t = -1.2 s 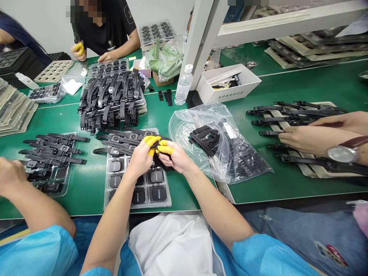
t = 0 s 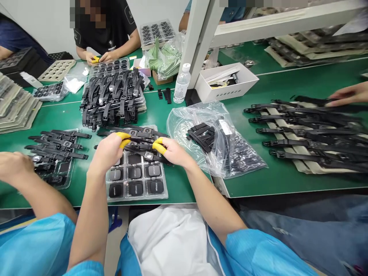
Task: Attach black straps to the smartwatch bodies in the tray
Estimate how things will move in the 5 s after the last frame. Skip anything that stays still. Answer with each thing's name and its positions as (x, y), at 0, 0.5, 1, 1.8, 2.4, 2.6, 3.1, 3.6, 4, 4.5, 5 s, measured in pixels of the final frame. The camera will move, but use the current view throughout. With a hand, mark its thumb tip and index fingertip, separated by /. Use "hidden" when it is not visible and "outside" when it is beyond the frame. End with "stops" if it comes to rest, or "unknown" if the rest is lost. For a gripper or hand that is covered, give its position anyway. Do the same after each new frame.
black smartwatch with straps: (140, 142) (134, 150) (133, 148) hidden hidden hidden hidden hidden hidden hidden hidden
black smartwatch body: (115, 160) (115, 161) (116, 162) (138, 135) (149, 139) (150, 140) stops
black watch strap pair: hidden hidden (195, 133) (151, 139) (160, 144) (161, 149) (161, 151) (163, 149) stops
left hand: (127, 143)/(131, 137) (123, 152)/(123, 152) (115, 165)/(117, 158) (147, 136)/(143, 132) (148, 143)/(153, 134) (147, 146)/(154, 134) (148, 147)/(158, 137) (151, 145)/(158, 135) (151, 145)/(159, 138) stops
right hand: (154, 146)/(153, 149) (149, 159)/(149, 157) (194, 140)/(193, 136) (154, 145)/(158, 144) (157, 146)/(152, 143) (158, 143)/(154, 147) (151, 143)/(155, 149) (154, 140)/(157, 145) stops

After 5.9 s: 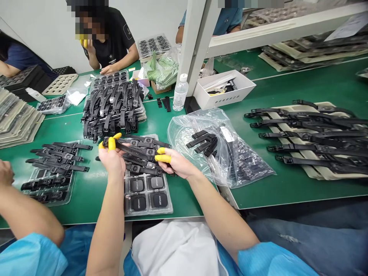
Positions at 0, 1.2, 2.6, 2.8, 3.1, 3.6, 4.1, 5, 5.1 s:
black smartwatch body: (112, 143) (156, 151) (135, 158) (135, 158) (135, 158) (135, 158) (135, 158) hidden hidden
black watch strap pair: (138, 153) (164, 156) (148, 159) (148, 159) (148, 159) (148, 159) (148, 159) hidden hidden
black smartwatch body: (157, 182) (157, 182) (157, 182) (157, 182) (157, 182) (157, 182) (157, 180) (146, 141) (146, 144)
black watch strap pair: hidden hidden hidden (193, 149) (192, 148) (185, 153) (170, 164) (152, 150) (152, 152)
left hand: (116, 136)/(113, 140) (153, 155)/(160, 145) (109, 173)/(112, 173) (112, 178)/(110, 178) (111, 169)/(109, 169) (152, 188)/(152, 185) (156, 185)/(155, 185) (142, 144)/(149, 133) (142, 146)/(150, 134)
right hand: (154, 157)/(158, 158) (157, 153)/(161, 155) (177, 147)/(175, 142) unknown

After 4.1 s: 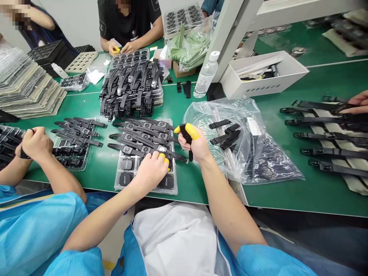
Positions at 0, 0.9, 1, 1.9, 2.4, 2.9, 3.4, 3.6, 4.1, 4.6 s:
black smartwatch body: (165, 163) (160, 124) (159, 126) (160, 125) (160, 126) (160, 127) (152, 122) (136, 115) (157, 126) (160, 125)
black watch strap pair: (187, 138) (169, 127) (169, 129) (171, 126) (175, 127) (176, 129) (169, 125) (158, 122) (167, 132) (169, 131)
left hand: (164, 167)/(162, 167) (156, 125)/(164, 114) (155, 127)/(166, 115) (156, 126)/(165, 116) (160, 128)/(166, 122) (159, 129)/(164, 125) (162, 123)/(158, 118) (142, 110)/(138, 112) (156, 129)/(165, 117) (156, 128)/(165, 117)
right hand: (183, 125)/(179, 133) (160, 124)/(163, 127) (160, 127)/(162, 129) (163, 120)/(165, 126) (162, 121)/(169, 128) (161, 121)/(167, 129) (162, 117)/(164, 124) (160, 123)/(163, 132) (158, 129)/(161, 130) (160, 125)/(164, 126)

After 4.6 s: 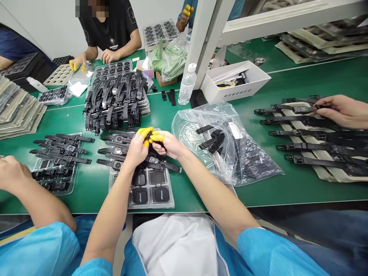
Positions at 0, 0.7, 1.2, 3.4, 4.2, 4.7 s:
black smartwatch body: (149, 137) (151, 138) (151, 138) (136, 160) hidden hidden
black watch strap pair: (159, 143) (159, 144) (159, 143) (151, 163) hidden hidden
black smartwatch body: hidden hidden hidden (121, 176) (139, 133) (146, 140)
black watch strap pair: hidden hidden hidden (198, 129) (159, 141) (158, 147)
left hand: (146, 141)/(153, 129) (150, 142)/(156, 132) (151, 140)/(156, 132) (132, 187)/(134, 183) (142, 137)/(140, 129) (143, 143)/(152, 132)
right hand: (149, 139)/(153, 139) (154, 141)/(157, 140) (151, 137)/(156, 139) (193, 129)/(193, 124) (150, 136)/(153, 135) (149, 145)/(151, 146)

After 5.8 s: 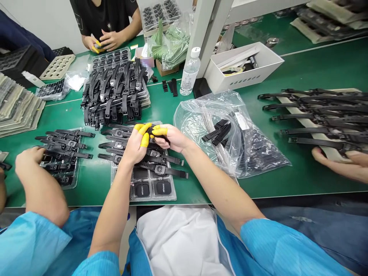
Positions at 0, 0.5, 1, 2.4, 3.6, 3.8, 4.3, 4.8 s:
black smartwatch body: (149, 131) (149, 131) (148, 134) (146, 133) (138, 131) (136, 135) (136, 146) (136, 146)
black watch strap pair: (162, 137) (160, 136) (159, 140) (157, 141) (150, 134) (150, 137) (152, 148) (152, 148)
left hand: (146, 136)/(151, 125) (146, 135)/(151, 127) (146, 136)/(151, 129) (143, 137)/(150, 126) (128, 129)/(128, 118) (115, 138)/(118, 134) (122, 174)/(131, 175) (125, 167)/(130, 169)
right hand: (151, 134)/(156, 135) (151, 134)/(155, 135) (149, 135)/(155, 136) (147, 136)/(150, 135) (146, 133)/(148, 135) (148, 136)/(150, 139) (212, 138)/(202, 132) (210, 139)/(204, 133)

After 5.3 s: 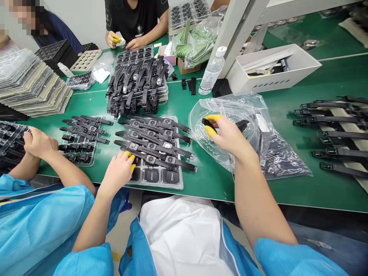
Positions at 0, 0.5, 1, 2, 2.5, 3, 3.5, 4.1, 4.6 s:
black smartwatch body: (130, 157) (128, 144) (169, 130) (172, 130) (171, 132) (170, 129) (136, 118) (168, 132) (170, 132)
black watch strap pair: (209, 124) (187, 131) (183, 138) (184, 140) (184, 142) (183, 140) (161, 131) (178, 140) (179, 141)
left hand: (130, 165)/(133, 162) (133, 148)/(133, 143) (164, 133)/(177, 123) (168, 132)/(177, 123) (167, 134)/(175, 127) (168, 133)/(172, 124) (139, 113)/(134, 117) (166, 134)/(175, 124) (165, 135)/(175, 126)
right hand: (205, 128)/(202, 121) (179, 119)/(180, 122) (170, 133)/(173, 137) (175, 128)/(176, 134) (174, 128)/(175, 135) (174, 126)/(174, 133) (169, 135)/(173, 142) (169, 133)/(171, 137) (170, 134)/(172, 136)

